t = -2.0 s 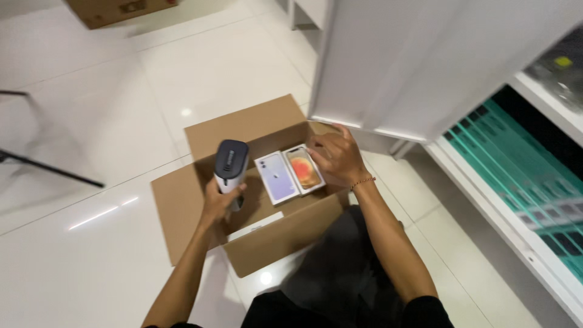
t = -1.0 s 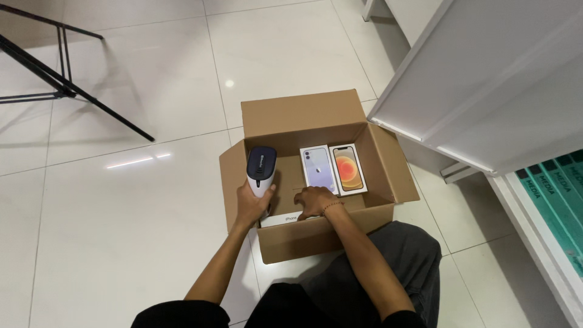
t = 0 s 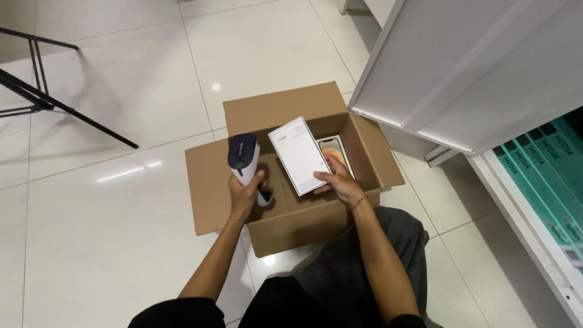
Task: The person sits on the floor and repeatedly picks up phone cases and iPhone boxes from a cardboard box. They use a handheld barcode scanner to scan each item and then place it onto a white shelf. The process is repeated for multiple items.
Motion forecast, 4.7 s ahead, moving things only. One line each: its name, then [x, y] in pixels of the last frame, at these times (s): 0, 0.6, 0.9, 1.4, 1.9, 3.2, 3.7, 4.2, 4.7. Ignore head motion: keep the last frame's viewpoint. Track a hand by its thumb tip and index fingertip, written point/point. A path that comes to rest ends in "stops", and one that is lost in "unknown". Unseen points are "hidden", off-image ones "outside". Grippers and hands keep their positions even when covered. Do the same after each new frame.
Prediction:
white and navy barcode scanner: [244, 164] [354, 152] [474, 194] [575, 260] outside outside outside outside outside
black iPhone box: [300, 156] [438, 188] [573, 244] outside outside outside outside outside outside
left hand: [265, 171]/[257, 171] [369, 163]/[367, 163] [486, 220]/[484, 204] outside/[582, 281] outside outside outside outside outside
right hand: [313, 174]/[315, 160] [459, 195]/[471, 195] outside outside outside outside outside outside outside

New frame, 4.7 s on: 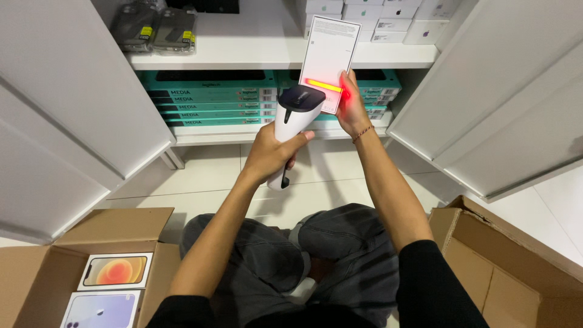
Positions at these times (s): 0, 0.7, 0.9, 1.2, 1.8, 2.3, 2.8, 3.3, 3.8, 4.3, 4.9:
white and navy barcode scanner: [295, 121] [294, 103] [288, 95] [276, 94] [256, 93] [262, 65] [261, 61] [261, 60] [258, 52] [212, 82] outside
black iPhone box: [329, 65] [325, 75] [311, 88] [304, 92] [299, 95] outside outside outside outside outside hidden
left hand: [309, 135]/[298, 143] [313, 129]/[292, 116] [307, 116]/[290, 112] [301, 107]/[287, 102] [285, 106]/[270, 104] [284, 85]/[270, 82] [282, 80]/[269, 80] [280, 80]/[269, 80] [276, 73]/[263, 73] [235, 103]/[223, 106] outside
right hand: [343, 69]/[340, 60] [340, 80]/[338, 66] [326, 102]/[316, 86] [316, 113]/[298, 102] [276, 149]/[302, 96] [315, 49]/[340, 0] outside outside outside [290, 0]/[297, 6] [51, 270]/[51, 271]

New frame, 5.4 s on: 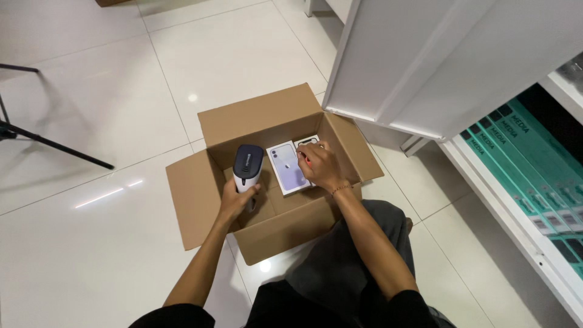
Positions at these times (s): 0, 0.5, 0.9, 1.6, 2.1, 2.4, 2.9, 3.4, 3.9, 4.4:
white and navy barcode scanner: [247, 170] [251, 170] [253, 170] [249, 171] [290, 154] [352, 151] [483, 195] [565, 269] outside outside
purple iPhone box: [288, 168] [289, 167] [287, 170] [281, 170] [330, 154] [385, 160] [506, 231] [572, 309] [582, 310] outside
left hand: [258, 186]/[251, 182] [262, 187]/[255, 183] [263, 187]/[255, 185] [262, 185]/[253, 183] [311, 166]/[303, 161] [372, 173]/[363, 161] [489, 230]/[485, 210] [570, 315]/[560, 286] outside outside
right hand: [298, 154]/[297, 152] [281, 187]/[300, 163] [281, 189]/[302, 163] [283, 172]/[292, 175] [346, 173]/[347, 157] [406, 185]/[409, 166] [533, 269]/[543, 250] outside outside outside

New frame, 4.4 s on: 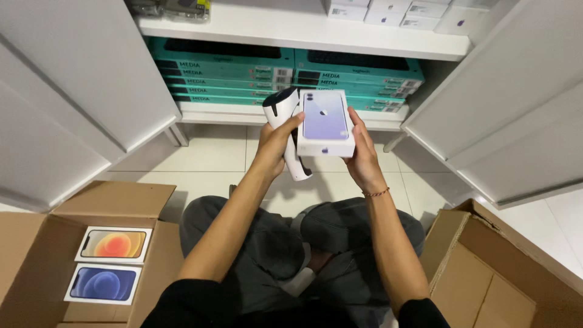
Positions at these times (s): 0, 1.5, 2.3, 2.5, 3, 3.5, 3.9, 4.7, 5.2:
white and navy barcode scanner: [283, 120] [295, 103] [321, 112] [324, 113] [321, 118] [316, 85] [297, 83] [287, 69] [292, 45]
purple iPhone box: [325, 121] [343, 99] [344, 51] [346, 51] [349, 56] [351, 71] [347, 70] [331, 63] outside
left hand: [308, 112]/[298, 116] [313, 129]/[296, 110] [329, 129]/[318, 132] [332, 132]/[323, 135] [326, 136]/[318, 139] [333, 111]/[308, 90] [318, 91]/[302, 82] [311, 91]/[290, 78] [314, 66]/[298, 66]
right hand: [360, 126]/[353, 108] [352, 113]/[346, 98] [357, 59]/[351, 53] [361, 61]/[356, 55] [363, 63]/[357, 57] [373, 85]/[347, 81] [351, 93]/[368, 69] [302, 123]/[332, 76] [343, 14]/outside

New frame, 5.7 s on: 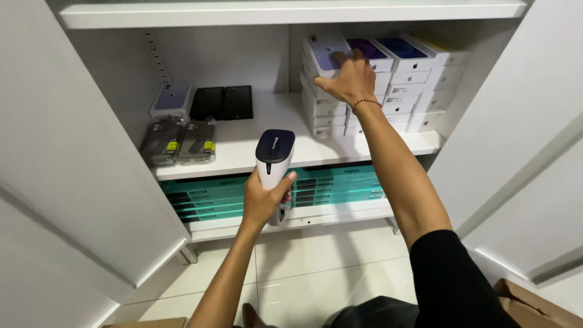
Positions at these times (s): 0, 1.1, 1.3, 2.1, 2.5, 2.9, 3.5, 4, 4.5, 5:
white and navy barcode scanner: [274, 162] [258, 149] [229, 175] outside outside outside outside outside outside outside
purple iPhone box: [329, 55] [329, 56] [327, 70] stops
left hand: [292, 175]/[282, 177] [278, 165]/[264, 167] [251, 191]/[239, 195] outside outside outside outside outside outside outside
right hand: [313, 78]/[333, 71] [330, 79]/[340, 58] [314, 85]/[337, 52] outside outside outside outside outside outside outside

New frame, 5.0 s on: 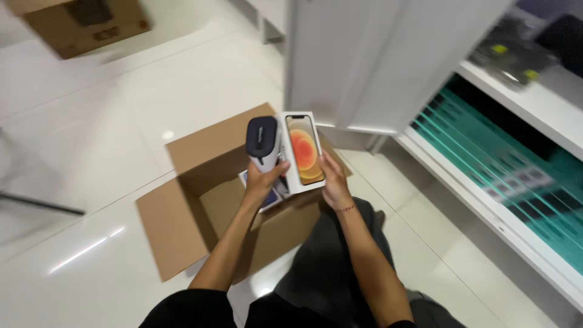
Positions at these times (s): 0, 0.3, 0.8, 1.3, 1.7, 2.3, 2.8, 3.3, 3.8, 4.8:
white and navy barcode scanner: [264, 147] [378, 144] [516, 243] [494, 226] [489, 232] [507, 225] [538, 202] [568, 224] [579, 222] [546, 195]
iPhone box with orange screen picture: [303, 150] [428, 171] [570, 286] outside outside outside outside outside outside [579, 258]
left hand: [289, 165]/[275, 151] [398, 172]/[388, 157] [525, 285]/[525, 264] [504, 264]/[498, 248] [495, 270]/[490, 253] [515, 265]/[509, 246] [552, 248]/[552, 227] [572, 259]/[541, 247] [575, 249]/[552, 243] [567, 229]/[544, 210]
right hand: [321, 157]/[320, 147] [436, 191]/[455, 177] [573, 317]/[545, 266] outside/[582, 272] outside outside/[569, 274] outside outside outside outside/[578, 232]

